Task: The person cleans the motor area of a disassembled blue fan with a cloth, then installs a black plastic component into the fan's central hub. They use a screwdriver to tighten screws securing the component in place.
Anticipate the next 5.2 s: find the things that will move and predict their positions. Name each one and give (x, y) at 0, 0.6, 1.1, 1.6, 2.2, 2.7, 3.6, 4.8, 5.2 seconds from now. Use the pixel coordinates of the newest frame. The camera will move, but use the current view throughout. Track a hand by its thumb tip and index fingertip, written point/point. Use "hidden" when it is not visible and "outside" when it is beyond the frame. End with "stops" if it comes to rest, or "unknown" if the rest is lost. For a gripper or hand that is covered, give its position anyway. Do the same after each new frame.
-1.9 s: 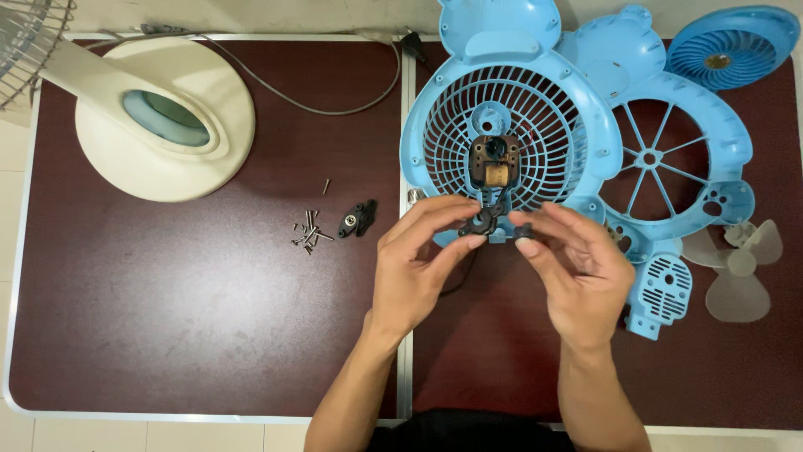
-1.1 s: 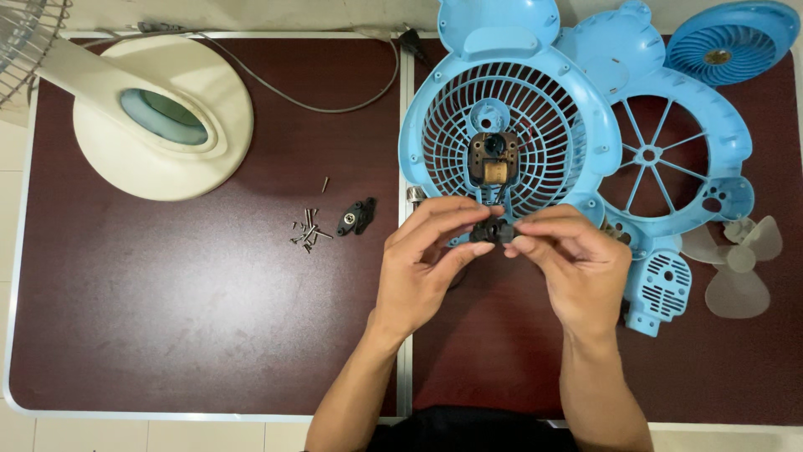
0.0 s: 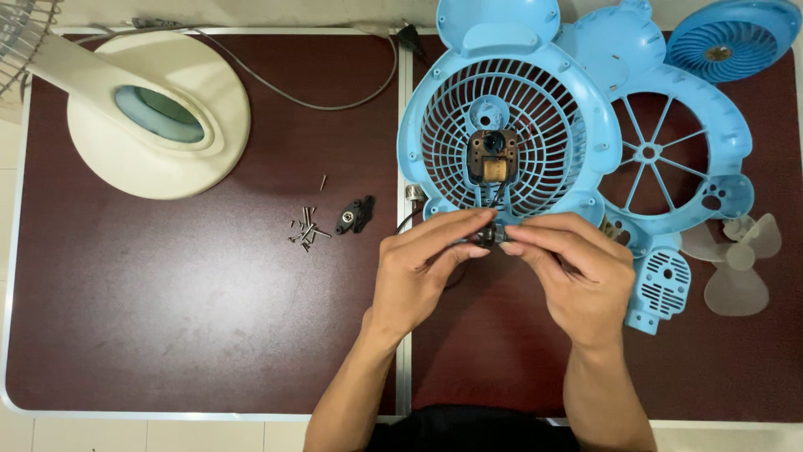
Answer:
right hand: (510, 243)/(515, 223) (506, 243)/(509, 219) (509, 237)/(510, 214) (507, 245)/(513, 222) (511, 241)/(513, 227) (508, 244)/(512, 221) (496, 246)/(510, 215) (500, 240)/(510, 222) (497, 233)/(510, 220)

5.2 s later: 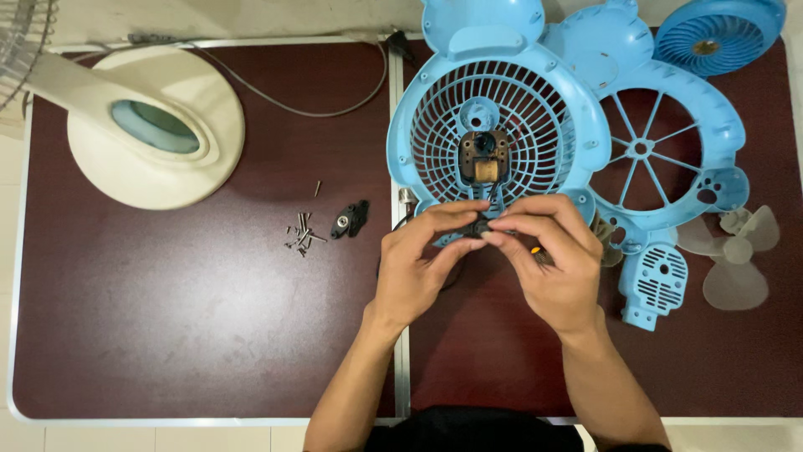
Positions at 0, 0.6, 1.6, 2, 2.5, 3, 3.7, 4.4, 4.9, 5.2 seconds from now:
black plastic bracket: (478, 227) (476, 220) (509, 142) (505, 118) (480, 108) (475, 112) stops
left hand: (477, 241)/(474, 213) (476, 235)/(470, 206) (494, 149)/(494, 135) (488, 124)/(494, 112) (440, 140)/(459, 121) (438, 145)/(450, 133) (439, 143)/(449, 132) (457, 139)/(455, 129) (456, 144)/(450, 135) (459, 150)/(448, 140)
right hand: (488, 233)/(499, 219) (492, 236)/(498, 202) (516, 162)/(516, 130) (501, 131)/(506, 104) (488, 117)/(489, 98) (486, 112)/(487, 103) (480, 117)/(475, 103) (483, 121)/(474, 108) (489, 102)/(483, 84) (493, 105)/(490, 92)

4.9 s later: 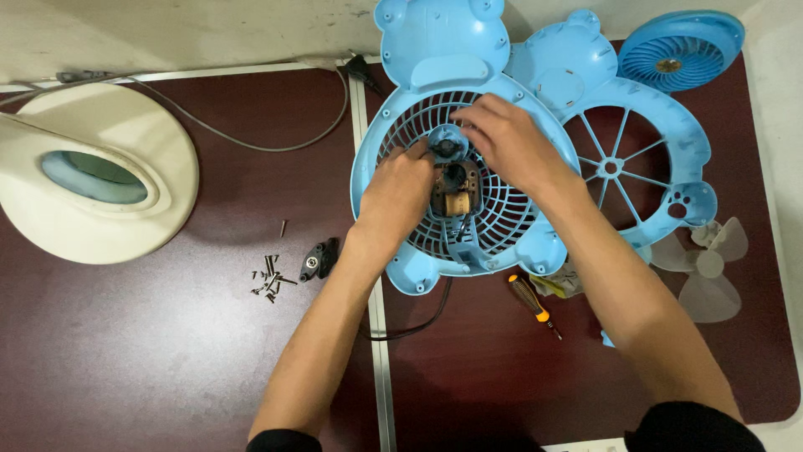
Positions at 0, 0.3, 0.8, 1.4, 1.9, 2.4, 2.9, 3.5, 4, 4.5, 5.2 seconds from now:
left hand: (433, 178)/(426, 168) (436, 184)/(425, 174) (440, 183)/(440, 145) (441, 183)/(433, 149) (441, 184)/(432, 153) (442, 185)/(435, 152) (448, 185)/(432, 167) (449, 191)/(433, 171) (440, 199)/(446, 164) (422, 207)/(442, 164) (419, 209)/(445, 163)
right hand: (464, 135)/(457, 117) (468, 139)/(464, 126) (469, 145)/(461, 136) (476, 159)/(460, 149) (475, 158)/(460, 148) (475, 158)/(462, 149) (475, 159)/(461, 151) (463, 169)/(450, 152) (457, 165)/(450, 153) stops

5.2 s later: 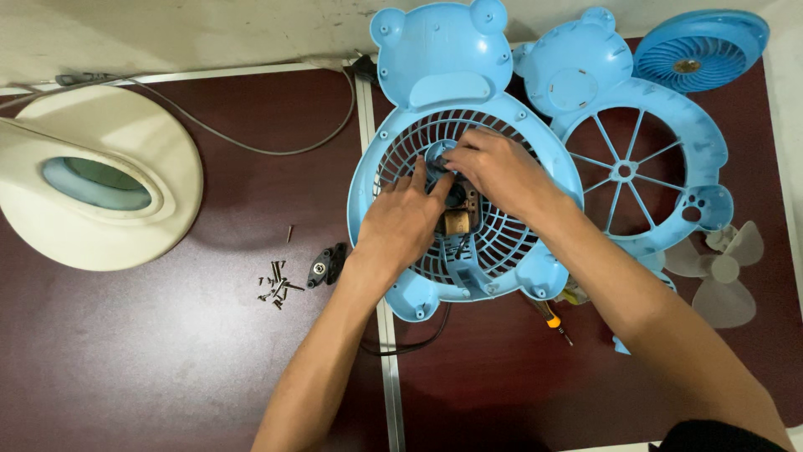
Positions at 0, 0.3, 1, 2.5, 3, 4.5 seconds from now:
orange and black screwdriver: (547, 314) (547, 314) (547, 314) (547, 314) (547, 314) (530, 321)
left hand: (417, 216)/(444, 168) (435, 207)/(438, 169) (445, 204)/(443, 157) (444, 214)/(452, 192) (449, 317)/(448, 291) (468, 301)/(469, 292)
right hand: (453, 171)/(448, 160) (453, 172)/(448, 156) (473, 157)/(461, 144) (515, 169)/(498, 157) (566, 233)/(559, 211) (521, 333)/(519, 301)

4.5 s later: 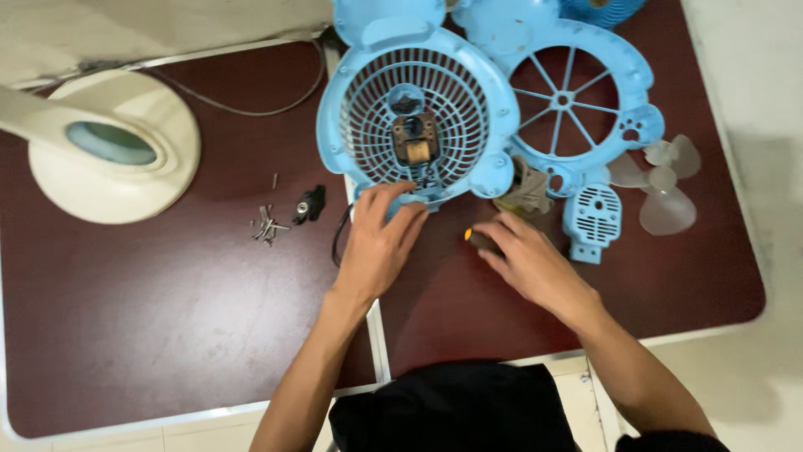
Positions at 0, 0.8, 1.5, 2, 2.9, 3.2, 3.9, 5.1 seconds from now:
orange and black screwdriver: (487, 244) (341, 151) (329, 140) (342, 140) (380, 141) (423, 126) (484, 111) (468, 132)
small metal screw: hidden hidden hidden hidden hidden (352, 177) (391, 136) (380, 138)
left hand: (423, 218)/(420, 206) (288, 203)/(279, 190) (258, 223)/(253, 219) (259, 222)/(253, 215) (296, 196)/(300, 187) (338, 174)/(337, 158) (375, 134)/(392, 132) (368, 134)/(384, 133)
right hand: (481, 256)/(476, 226) (346, 152)/(354, 109) (338, 143)/(345, 102) (351, 144)/(359, 101) (390, 143)/(404, 99) (432, 129)/(461, 91) (491, 116)/(541, 90) (472, 140)/(527, 116)

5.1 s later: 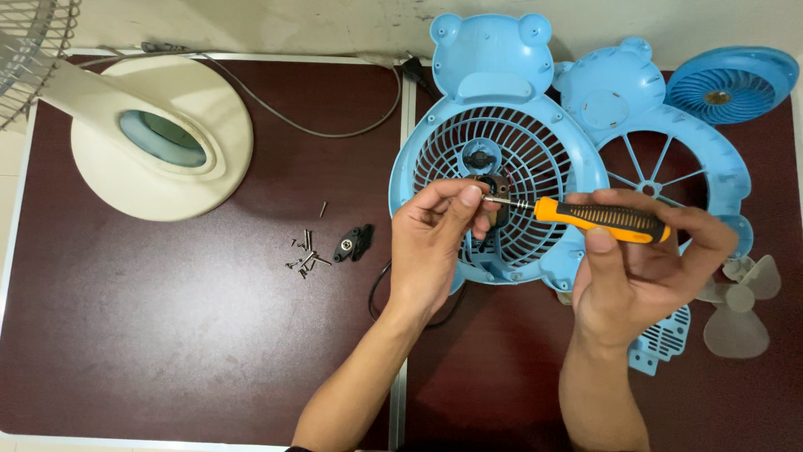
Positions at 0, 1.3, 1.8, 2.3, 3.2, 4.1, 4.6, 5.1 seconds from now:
orange and black screwdriver: (592, 218) (614, 207) (636, 156) (561, 129) (516, 126) (504, 130) (502, 131) (496, 135)
small metal screw: (484, 197) (490, 176) (525, 154) (486, 143) hidden hidden hidden hidden
left hand: (474, 192)/(487, 191) (450, 176)/(473, 165) (513, 244)/(500, 198) (513, 261)/(499, 202) (509, 257)/(501, 201) (507, 257)/(501, 202) (508, 256)/(500, 206) (521, 218)/(476, 157)
right hand: (594, 227)/(663, 216) (622, 215)/(680, 206) (645, 159)/(701, 147) (566, 132)/(605, 115) (513, 132)/(538, 104) (498, 138)/(509, 112) (495, 140)/(503, 113) (490, 145)/(493, 118)

